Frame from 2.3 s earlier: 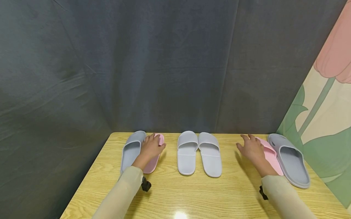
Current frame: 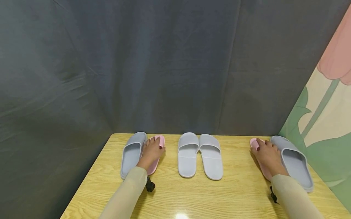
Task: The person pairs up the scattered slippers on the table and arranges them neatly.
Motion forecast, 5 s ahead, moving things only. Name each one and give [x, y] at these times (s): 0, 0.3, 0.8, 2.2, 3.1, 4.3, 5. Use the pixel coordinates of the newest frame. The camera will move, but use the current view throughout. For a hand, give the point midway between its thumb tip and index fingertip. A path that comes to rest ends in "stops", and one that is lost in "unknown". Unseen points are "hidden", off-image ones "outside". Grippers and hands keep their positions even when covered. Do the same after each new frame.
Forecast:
pink slipper: [265, 160] [265, 160] [264, 160] [263, 160] [263, 160] [255, 159] [250, 158]
right hand: [259, 143] [258, 143] [258, 145] [258, 145] [258, 144] [252, 141] [247, 139]

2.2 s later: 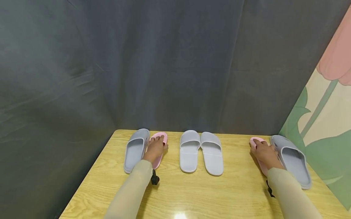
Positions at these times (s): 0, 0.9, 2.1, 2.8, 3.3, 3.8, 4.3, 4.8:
pink slipper: [263, 157] [263, 158] [254, 156] [250, 154] [247, 153] [243, 152] [238, 150] [232, 149]
left hand: [170, 140] [169, 140] [168, 138] [167, 136] [165, 136] [164, 136] stops
right hand: [258, 143] [258, 142] [252, 139] [247, 137] [244, 135] [240, 134] [236, 133] [230, 132]

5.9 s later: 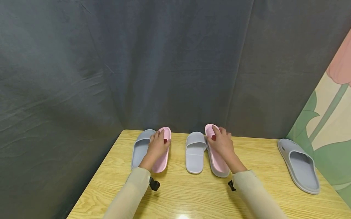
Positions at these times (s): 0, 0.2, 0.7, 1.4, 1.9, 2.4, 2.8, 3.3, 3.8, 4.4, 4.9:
pink slipper: [217, 149] [215, 148] [209, 148] [199, 149] [194, 149] [192, 149] [190, 149] [188, 149] [185, 149] [183, 150] [181, 151]
right hand: [215, 131] [212, 131] [206, 131] [197, 132] [192, 132] [189, 132] [187, 132] [185, 132] [183, 133] unknown

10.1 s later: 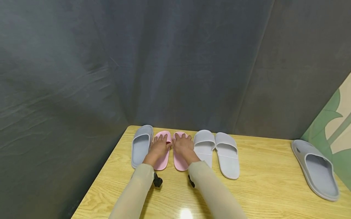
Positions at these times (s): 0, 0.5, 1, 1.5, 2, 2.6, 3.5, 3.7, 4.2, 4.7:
left hand: [173, 139] [173, 139] [173, 139] [173, 139] [172, 137] [174, 138] [172, 139] [171, 138] [167, 136] [164, 135]
right hand: [178, 136] [179, 137] [178, 137] [178, 136] [179, 135] [181, 136] [184, 135] [186, 135] [188, 134] [190, 134]

